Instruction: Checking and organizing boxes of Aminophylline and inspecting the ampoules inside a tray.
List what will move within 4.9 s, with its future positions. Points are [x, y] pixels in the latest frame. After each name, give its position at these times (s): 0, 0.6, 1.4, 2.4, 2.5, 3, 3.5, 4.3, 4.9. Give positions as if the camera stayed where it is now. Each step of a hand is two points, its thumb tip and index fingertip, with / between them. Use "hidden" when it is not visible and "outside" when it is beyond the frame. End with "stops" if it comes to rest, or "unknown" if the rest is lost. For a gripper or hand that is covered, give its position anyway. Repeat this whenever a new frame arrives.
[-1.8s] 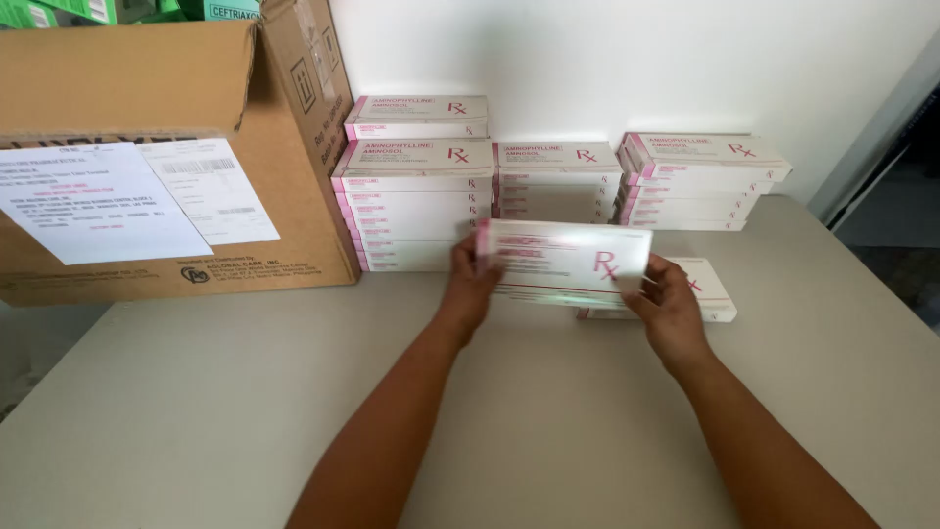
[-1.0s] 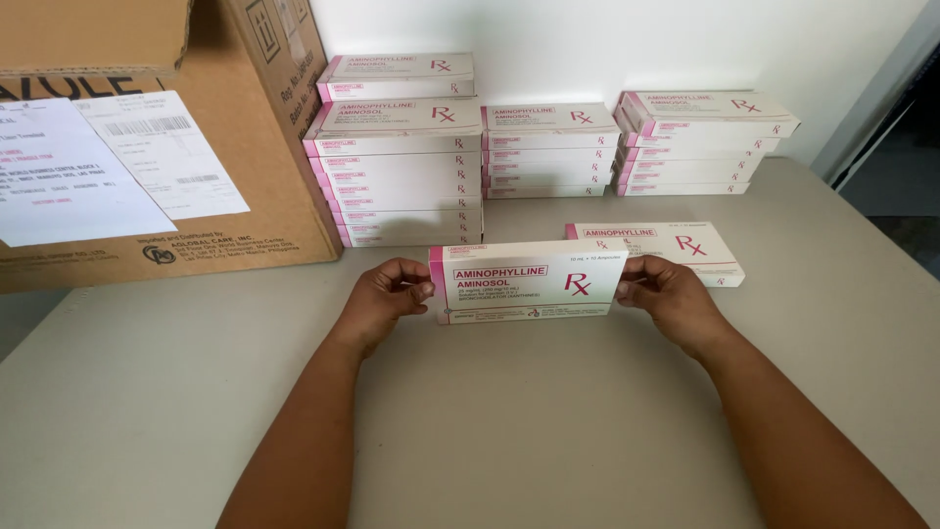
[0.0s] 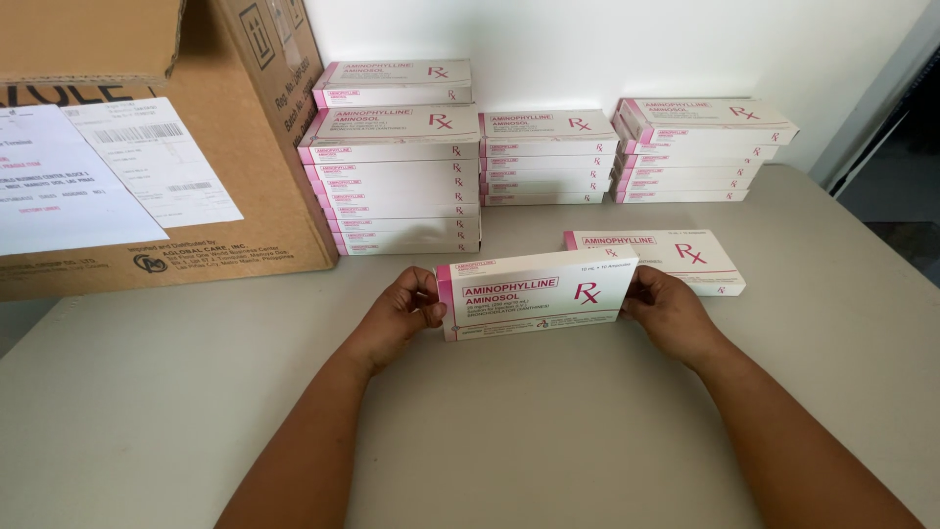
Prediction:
white and pink Aminophylline box: [538, 294] [521, 312] [521, 311] [517, 310] [517, 311] [502, 304] [478, 316] [486, 313] [485, 313]
left hand: [444, 310]/[436, 297] [435, 324]/[428, 315] [437, 324]/[425, 319] [433, 313]/[419, 313] [434, 312]/[420, 313] [418, 302]/[419, 290] [405, 295]/[399, 273] [415, 298]/[415, 287] [414, 298]/[414, 286]
right hand: [627, 303]/[611, 285] [606, 319]/[593, 299] [605, 320]/[595, 298] [590, 322]/[594, 302] [589, 321]/[593, 301] [574, 338]/[574, 318] [563, 340]/[546, 323] [576, 334]/[564, 306] [572, 335]/[568, 288]

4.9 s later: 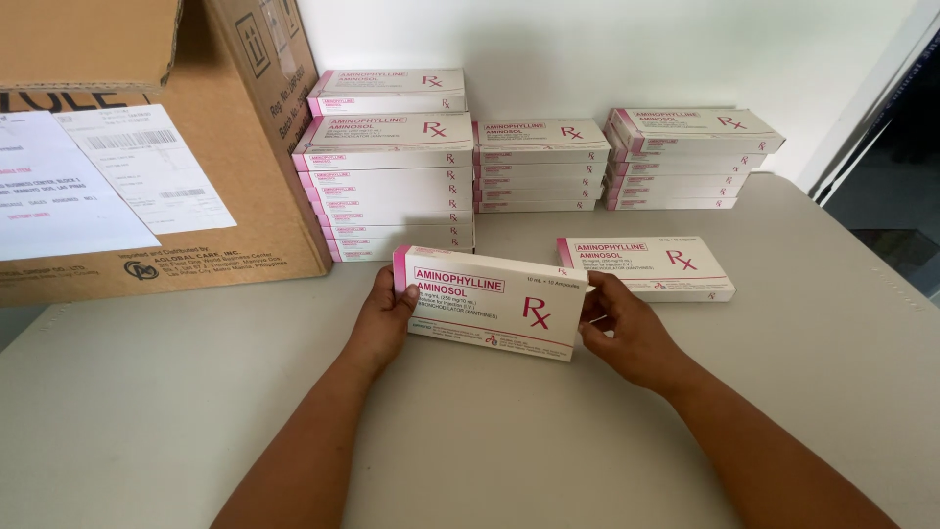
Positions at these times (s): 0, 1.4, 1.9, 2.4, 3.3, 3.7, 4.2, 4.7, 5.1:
white and pink Aminophylline box: [491, 303] [499, 296] [512, 294] [512, 297] [466, 288] [427, 272] [486, 304] [474, 305] [474, 305]
clear plastic tray of ampoules: hidden hidden hidden hidden [615, 285] [630, 262] [584, 268] [556, 289] [553, 289]
clear glass ampoule: hidden hidden hidden hidden hidden [693, 275] [651, 285] [619, 296] [617, 295]
left hand: [416, 285]/[417, 273] [424, 290]/[426, 277] [426, 288]/[433, 268] [427, 283]/[435, 276] [385, 276]/[394, 275] [345, 266]/[356, 270] [430, 299]/[398, 263] [469, 308]/[482, 296] [466, 306]/[480, 298]
right hand: [581, 327]/[578, 279] [594, 315]/[585, 301] [587, 302]/[579, 287] [595, 294]/[584, 295] [674, 257]/[654, 264] [729, 242]/[711, 246] [688, 253]/[663, 253] [655, 260]/[629, 265] [655, 260]/[624, 257]

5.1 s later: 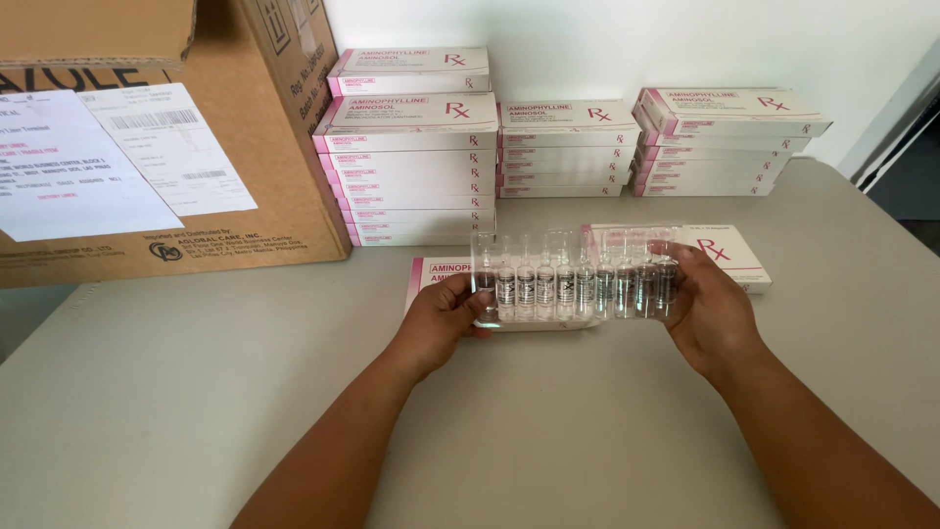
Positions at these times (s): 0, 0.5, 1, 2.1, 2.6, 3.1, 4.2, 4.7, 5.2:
clear plastic tray of ampoules: [576, 279] [570, 278] [566, 284] [560, 290] stops
left hand: [486, 295]/[499, 287] [485, 292]/[495, 289] [498, 306]/[496, 298] [498, 324]/[500, 294] [490, 321]/[496, 297] [484, 323]/[492, 294] [496, 325]/[495, 301] [496, 326]/[496, 298] [509, 324]/[490, 285]
right hand: [685, 250]/[652, 247] [673, 259]/[647, 249] [662, 261]/[643, 251] [647, 269]/[632, 255] [620, 296]/[629, 260] [619, 296]/[628, 264] [613, 297]/[625, 268] stops

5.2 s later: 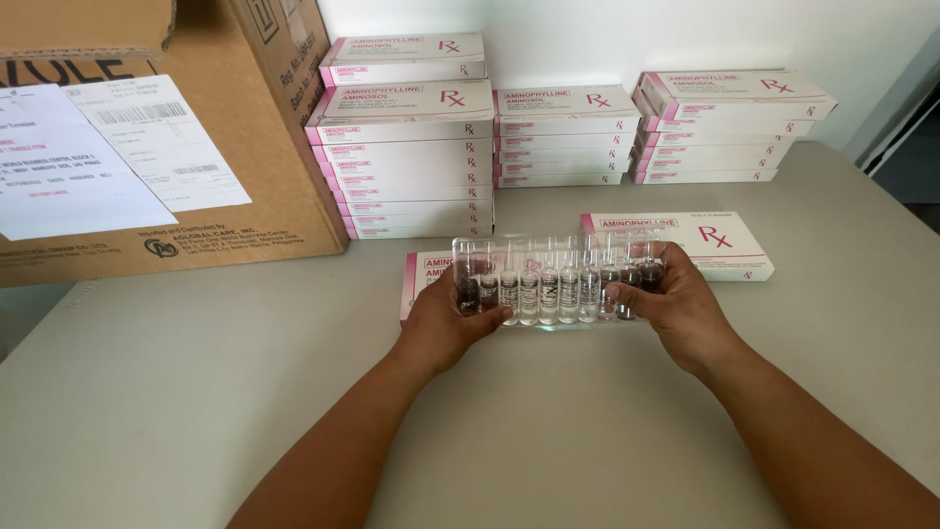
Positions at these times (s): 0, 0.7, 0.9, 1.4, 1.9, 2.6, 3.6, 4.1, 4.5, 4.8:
clear plastic tray of ampoules: [557, 282] [548, 279] [547, 279] [537, 279] [570, 276] [563, 275] stops
clear glass ampoule: [629, 284] [618, 285] [617, 284] [601, 293] [643, 281] [635, 282] [630, 290] stops
left hand: [507, 313]/[488, 273] [510, 312]/[441, 233] [513, 311]/[435, 231] [515, 312]/[406, 227] [539, 337]/[456, 235] [526, 326]/[452, 228] [455, 258]/[477, 247] [452, 256]/[482, 252] [451, 258]/[481, 254] [461, 263]/[481, 255]
right hand: [614, 286]/[626, 257] [611, 288]/[622, 253] [610, 289]/[625, 251] [595, 298]/[612, 268] [596, 302]/[693, 204] [618, 290]/[676, 210] [663, 252]/[634, 242] stops

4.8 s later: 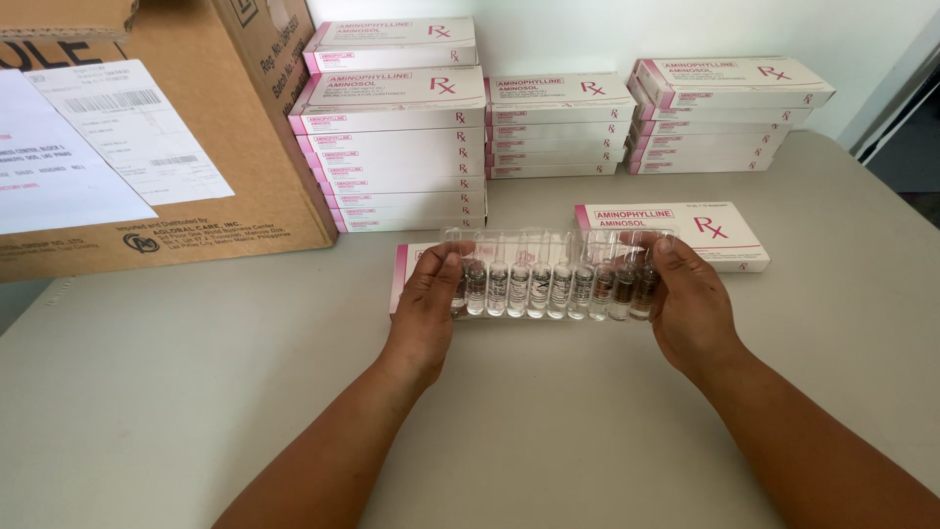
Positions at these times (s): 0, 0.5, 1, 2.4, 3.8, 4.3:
left hand: [453, 258]/[474, 249] [454, 257]/[473, 250] [456, 257]/[473, 250] [453, 256]/[475, 250] [508, 305]/[474, 242] [507, 301]/[464, 236]

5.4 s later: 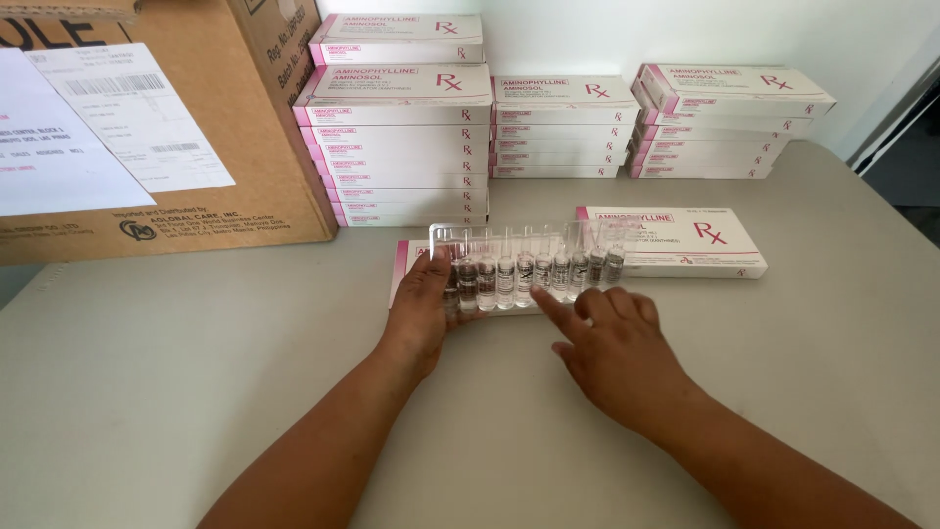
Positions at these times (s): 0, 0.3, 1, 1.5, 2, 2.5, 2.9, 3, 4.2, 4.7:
clear plastic tray of ampoules: [529, 266] [530, 265] [536, 270] [536, 271] [531, 269] [525, 270] [523, 273] [523, 273] [524, 276] [509, 263]
clear glass ampoule: [596, 263] [600, 269] [604, 269] [602, 269] [596, 262] [595, 271] [594, 273] [593, 273] [597, 286] [645, 269]
left hand: [440, 248]/[465, 257] [441, 248]/[465, 255] [449, 255]/[475, 261] [452, 255]/[477, 261] [447, 255]/[474, 258] [439, 253]/[465, 259] [438, 254]/[460, 264] [438, 254]/[460, 262] [437, 255]/[460, 264] [424, 248]/[446, 246]
right hand: [564, 351]/[536, 288] [552, 356]/[529, 292] [551, 346]/[532, 287] [548, 341]/[539, 276] [542, 343]/[560, 261] [542, 344]/[555, 265] [548, 340]/[573, 255] [550, 340]/[571, 256] [599, 275]/[608, 263] [652, 253]/[662, 252]

